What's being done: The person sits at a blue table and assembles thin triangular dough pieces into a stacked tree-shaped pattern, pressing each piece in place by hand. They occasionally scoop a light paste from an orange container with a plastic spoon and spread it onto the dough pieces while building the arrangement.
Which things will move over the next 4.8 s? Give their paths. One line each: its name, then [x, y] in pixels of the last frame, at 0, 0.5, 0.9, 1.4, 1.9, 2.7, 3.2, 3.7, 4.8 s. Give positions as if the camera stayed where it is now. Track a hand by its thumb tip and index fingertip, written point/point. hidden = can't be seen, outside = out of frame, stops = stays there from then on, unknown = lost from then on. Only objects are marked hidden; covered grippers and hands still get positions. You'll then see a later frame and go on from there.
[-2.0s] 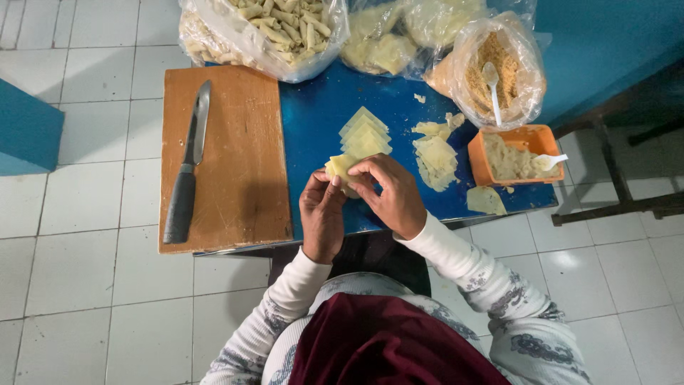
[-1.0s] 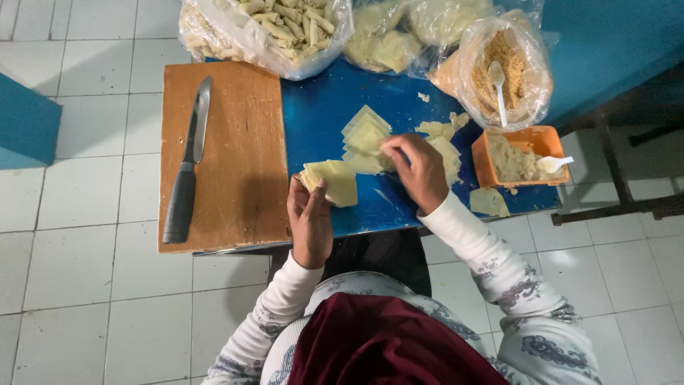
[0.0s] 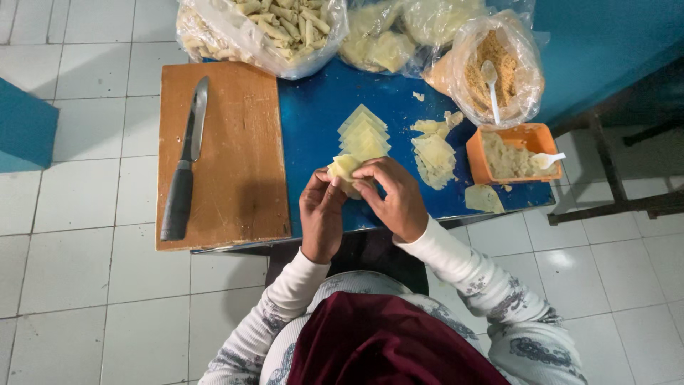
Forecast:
stack of dough wrappers: [344, 172] [346, 179] [349, 179] [349, 177] [353, 184] [339, 187] [330, 181] [343, 177] [321, 177]
thin dough wrapper: hidden [364, 176] [362, 183] [360, 176] [360, 186] [396, 145] [367, 168] [372, 170] hidden
left hand: [334, 179]/[336, 180] [347, 180]/[341, 175] [360, 186]/[344, 171] [363, 191]/[347, 173] [354, 191]/[346, 173] [329, 194]/[328, 172] [309, 183]/[316, 170] [325, 181]/[325, 178] [302, 180]/[304, 180]
right hand: [355, 183]/[358, 172] [375, 176]/[372, 177] [373, 181]/[361, 172] [367, 188]/[362, 166] [374, 178]/[359, 175] [400, 136]/[397, 140] [378, 186]/[371, 178] [378, 183]/[379, 171] [377, 196]/[371, 187]

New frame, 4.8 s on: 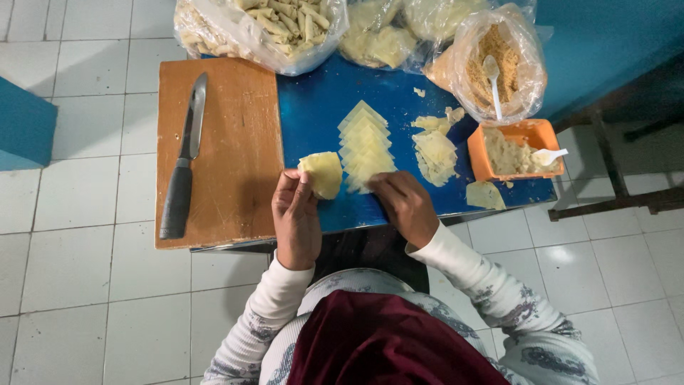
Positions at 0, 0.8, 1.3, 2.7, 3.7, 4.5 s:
stack of dough wrappers: [322, 174] [351, 168] [349, 177] [358, 182] [427, 166] [440, 154]
left hand: [302, 177]/[304, 177] [334, 180]/[340, 179] [343, 180]/[339, 175] [357, 185]/[353, 182] [344, 179]/[343, 178] [351, 186]/[347, 185]
right hand: [378, 193]/[372, 184] [352, 183]/[358, 170] [370, 174]/[364, 170] [376, 177]/[370, 182] [442, 159]/[433, 157] [379, 180]/[382, 172]

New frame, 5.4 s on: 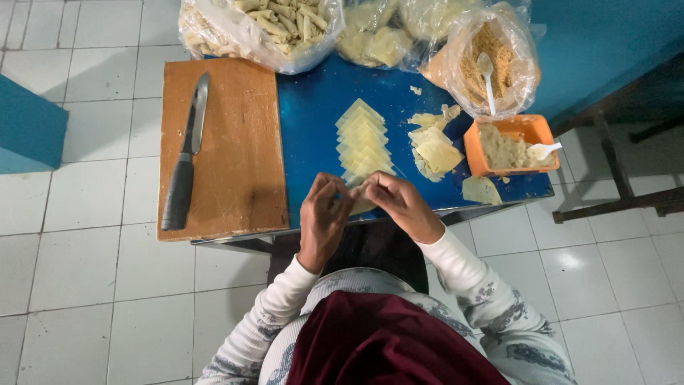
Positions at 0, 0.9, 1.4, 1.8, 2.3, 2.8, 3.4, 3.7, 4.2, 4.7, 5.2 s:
thin dough wrapper: [360, 198] [364, 189] [364, 190] [362, 191] [353, 195] [360, 189] [353, 195] [382, 205] [367, 198] [366, 200] [374, 199]
left hand: [355, 191]/[345, 193] [359, 186]/[345, 187] [340, 196]/[325, 199] [357, 213]/[347, 198] [349, 195]/[348, 193] [353, 185]/[350, 184] [349, 192]/[345, 189] [347, 188]/[346, 187] [349, 191]/[346, 187] [348, 196]/[346, 187] [359, 211]/[365, 195]
right hand: [367, 188]/[367, 196] [364, 173]/[375, 166] [368, 184]/[373, 170] [366, 184]/[363, 175] [370, 181]/[372, 175] [369, 201]/[371, 171] [368, 194]/[378, 188] [392, 208]/[398, 203] [371, 187]/[375, 173] [364, 183]/[373, 173] [367, 178]/[374, 165]

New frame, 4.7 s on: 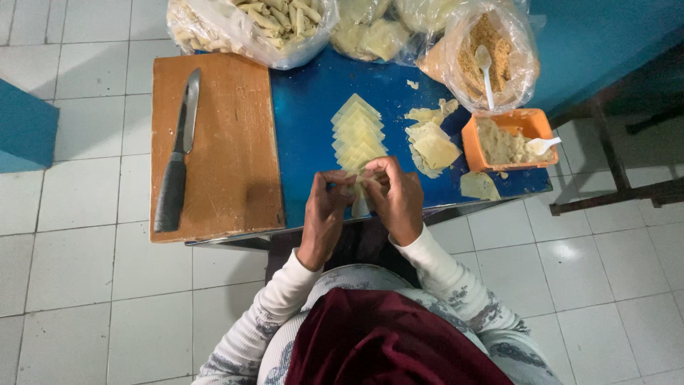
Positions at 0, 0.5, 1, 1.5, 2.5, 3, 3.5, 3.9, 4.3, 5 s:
thin dough wrapper: [353, 184] [360, 189] [364, 189] [367, 190] [371, 194] stops
left hand: [345, 193]/[343, 183] [356, 208]/[362, 191] [360, 212]/[359, 190] [365, 211]/[361, 190] [360, 213]/[356, 191] [360, 214]/[356, 192] [359, 212]/[357, 190] [360, 211]/[360, 189] stops
right hand: [361, 180]/[370, 169] [364, 174]/[371, 162] [369, 169]/[365, 162] [365, 161]/[367, 154] [469, 179]/[486, 157] [467, 179]/[493, 150] [397, 196]/[368, 175] [414, 180]/[379, 164] [406, 188]/[368, 172] [405, 169]/[370, 150]

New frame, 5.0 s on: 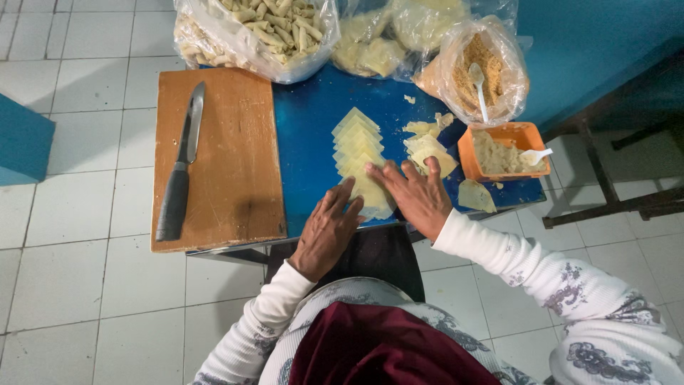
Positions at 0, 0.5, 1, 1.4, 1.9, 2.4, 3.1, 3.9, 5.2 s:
left hand: [362, 220]/[359, 199] [362, 219]/[361, 199] [330, 227]/[357, 198] [337, 222]/[356, 198] [356, 204]/[353, 169] [355, 199]/[351, 172] [358, 186]/[352, 169] [359, 190]/[350, 172] [367, 186]/[353, 168]
right hand: [403, 181]/[368, 163] [393, 178]/[357, 162] [394, 201]/[355, 189] [413, 192]/[385, 174] [392, 183]/[355, 165] [398, 170]/[369, 146] [402, 154]/[368, 136] [402, 135]/[377, 113] [388, 113]/[333, 97]

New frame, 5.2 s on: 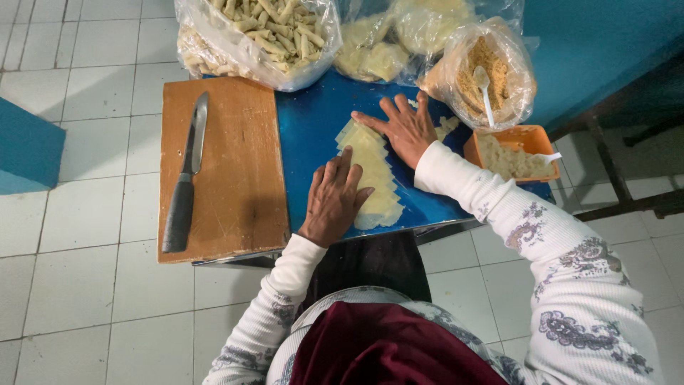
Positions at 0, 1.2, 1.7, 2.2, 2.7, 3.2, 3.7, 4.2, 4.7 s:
white plastic spoon: [485, 91] [485, 91] [478, 89] [483, 81] [485, 102] [500, 94] [401, 190] [390, 207] [454, 147]
left hand: [372, 190]/[358, 173] [370, 186]/[355, 167] [358, 181]/[348, 170] [360, 178]/[351, 167] [347, 168]/[346, 155] [356, 216]/[337, 205] [357, 224]/[342, 218] [357, 219]/[350, 218] [352, 215]/[347, 208]
right hand: [392, 116]/[336, 102] [388, 118]/[352, 100] [482, 109]/[492, 104] [487, 97]/[487, 75] [496, 109]/[494, 104] [520, 110]/[516, 101] [431, 199]/[421, 193] [427, 216]/[411, 204] [487, 170]/[479, 151]

